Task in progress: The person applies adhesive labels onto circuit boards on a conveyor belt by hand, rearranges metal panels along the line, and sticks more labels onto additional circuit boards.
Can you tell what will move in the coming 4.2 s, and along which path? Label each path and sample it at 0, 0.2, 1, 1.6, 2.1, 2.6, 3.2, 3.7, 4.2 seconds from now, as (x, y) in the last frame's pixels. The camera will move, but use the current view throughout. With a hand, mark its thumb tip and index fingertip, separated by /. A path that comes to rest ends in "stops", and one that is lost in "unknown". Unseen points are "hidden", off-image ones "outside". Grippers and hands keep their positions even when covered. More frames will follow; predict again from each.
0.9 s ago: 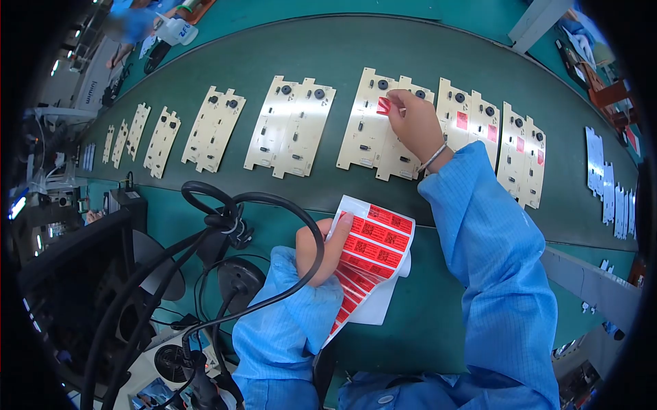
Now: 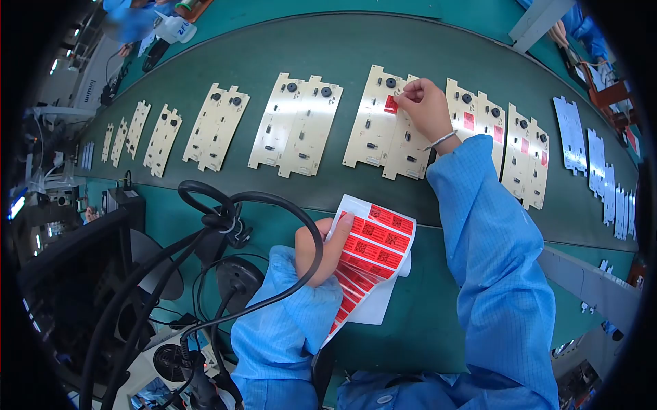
sheet of red labels: (369, 256) (365, 256) (348, 256) (321, 253) (314, 249) (304, 244) (307, 245) (288, 208) (288, 208)
small red adhesive label: (381, 214) (381, 214) (381, 214) (381, 214) (356, 190) (329, 166) (327, 112) stops
small red adhesive label: (402, 223) (402, 223) (402, 223) (402, 223) (373, 198) (343, 174) (322, 122) (323, 125) (319, 134)
left hand: (348, 218)/(354, 226) (345, 218)/(352, 225) (333, 213)/(342, 221) (323, 215)/(327, 214) (326, 218)/(327, 211) (300, 204)/(310, 210) (306, 206)/(307, 207) (287, 136)/(282, 121) (299, 135)/(301, 112)
right hand: (398, 96)/(406, 91) (394, 100)/(402, 91) (391, 108)/(406, 87) (361, 220)/(353, 198) (365, 221)/(355, 203) (344, 175)/(343, 155) (343, 115)/(336, 116) (342, 113)/(336, 115) (339, 120)/(334, 119)

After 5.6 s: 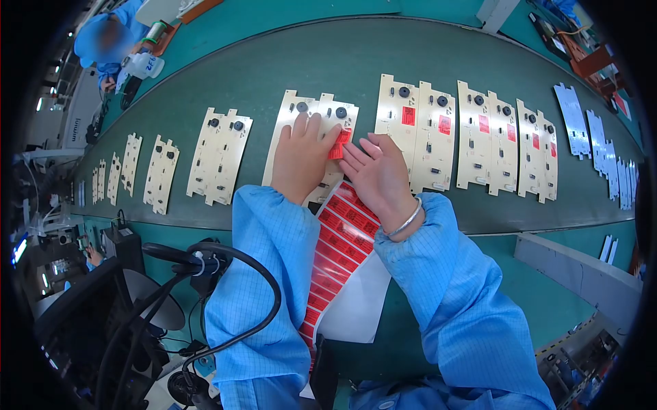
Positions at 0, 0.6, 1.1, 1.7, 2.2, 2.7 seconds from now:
small red adhesive label: (336, 151) (362, 171) (362, 167) (302, 124) (304, 130) hidden
left hand: (320, 149)/(338, 126) (325, 154)/(343, 128) (329, 154)/(347, 135) (296, 130)/(295, 132) (298, 131)/(291, 133) (303, 126)/(257, 128)
right hand: (374, 134)/(359, 139) (405, 160)/(385, 156) (407, 156)/(386, 152) (353, 182)/(363, 142) (329, 177)/(342, 136) (328, 192)/(340, 147)

